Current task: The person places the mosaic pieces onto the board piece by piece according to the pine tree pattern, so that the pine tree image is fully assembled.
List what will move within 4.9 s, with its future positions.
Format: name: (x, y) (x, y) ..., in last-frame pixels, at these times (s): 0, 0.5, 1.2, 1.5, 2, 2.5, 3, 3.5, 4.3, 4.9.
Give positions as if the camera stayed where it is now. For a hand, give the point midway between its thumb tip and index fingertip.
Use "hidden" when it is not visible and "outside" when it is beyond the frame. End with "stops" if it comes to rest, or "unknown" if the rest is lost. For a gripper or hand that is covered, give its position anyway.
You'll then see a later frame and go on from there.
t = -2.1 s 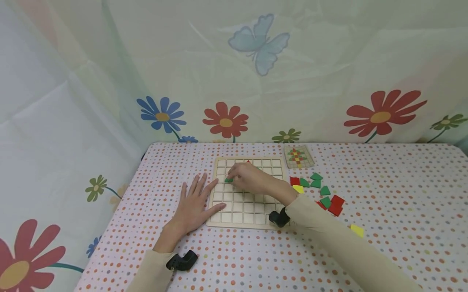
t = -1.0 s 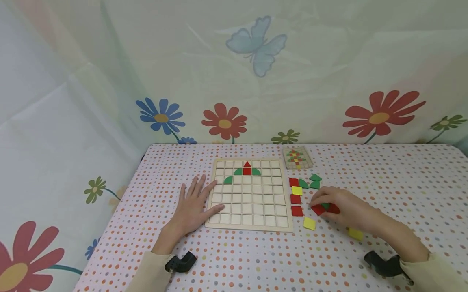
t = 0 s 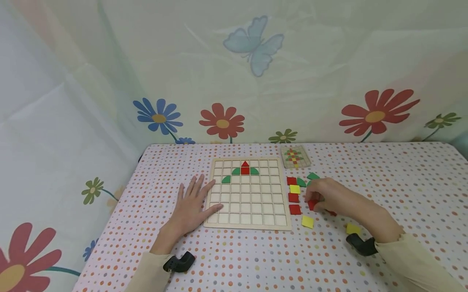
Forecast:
red square tile: (312, 204) (313, 204) (249, 176) (238, 175) (234, 178) stops
right hand: (320, 209) (318, 207) (259, 175) (248, 173) (243, 176) (244, 176) (244, 177) (244, 176) (293, 191) (351, 228)

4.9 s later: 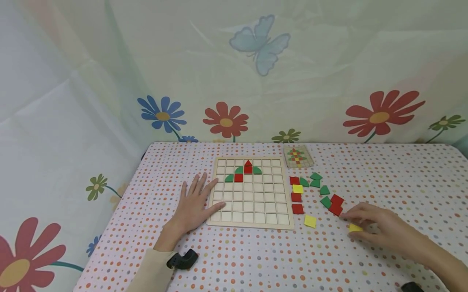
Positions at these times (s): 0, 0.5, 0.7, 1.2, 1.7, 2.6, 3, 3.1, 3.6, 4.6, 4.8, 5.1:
yellow square tile: (355, 229) (356, 229) (356, 229) (345, 225) (281, 188) (247, 177) stops
right hand: (354, 228) (361, 230) (361, 229) (353, 223) (290, 188) (256, 175) (256, 177) (256, 177) (255, 177) (268, 182) (286, 192) (304, 209)

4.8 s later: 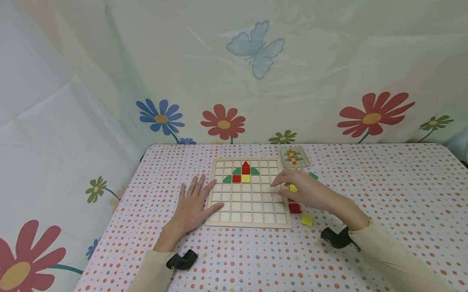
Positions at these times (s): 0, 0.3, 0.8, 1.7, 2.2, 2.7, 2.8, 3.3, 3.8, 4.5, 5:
red square tile: (295, 208) (295, 208) (294, 208) (295, 207) (295, 208) (278, 188) (272, 183) (255, 176) stops
right hand: (284, 191) (301, 208) (301, 211) (302, 210) (302, 210) (286, 189) (280, 184) (265, 174) (265, 174) (265, 177) (269, 177)

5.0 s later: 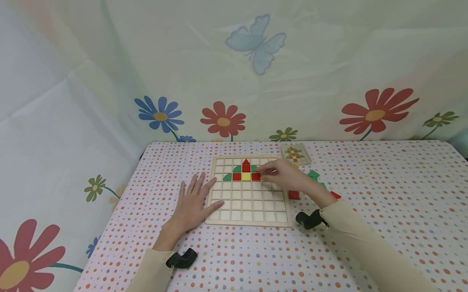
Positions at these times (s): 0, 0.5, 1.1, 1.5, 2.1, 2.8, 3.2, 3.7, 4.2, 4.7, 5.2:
green quarter-circle tile: hidden (323, 200) (323, 197) (322, 197) (312, 190) (268, 174) (266, 175) stops
right hand: (270, 175) (320, 191) (330, 201) (329, 200) (321, 192) (277, 173) (273, 173) (274, 175) (273, 175) (275, 176) (312, 179)

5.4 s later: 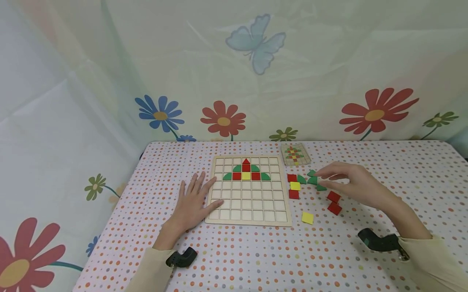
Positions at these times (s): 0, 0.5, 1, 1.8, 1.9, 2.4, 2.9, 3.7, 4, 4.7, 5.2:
green quarter-circle tile: (321, 187) (321, 186) (321, 185) (319, 184) (311, 183) (248, 182) (237, 184) stops
right hand: (326, 181) (328, 183) (329, 185) (328, 186) (321, 185) (260, 181) (247, 183) (245, 185) (246, 186) (300, 191) (341, 206)

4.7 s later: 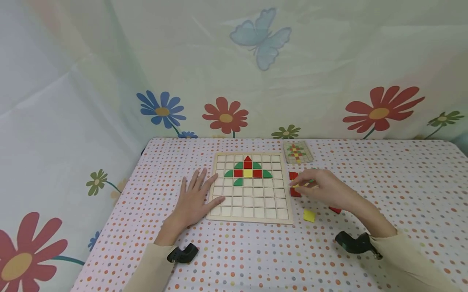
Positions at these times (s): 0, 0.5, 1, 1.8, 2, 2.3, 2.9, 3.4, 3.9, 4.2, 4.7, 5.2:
red square tile: (335, 209) (336, 207) (335, 205) (335, 205) (335, 206) (329, 204) (262, 178) (248, 181) stops
right hand: (302, 190) (343, 205) (342, 206) (344, 206) (344, 206) (337, 203) (272, 178) (256, 178) (255, 180) (256, 180) (256, 180) (274, 178)

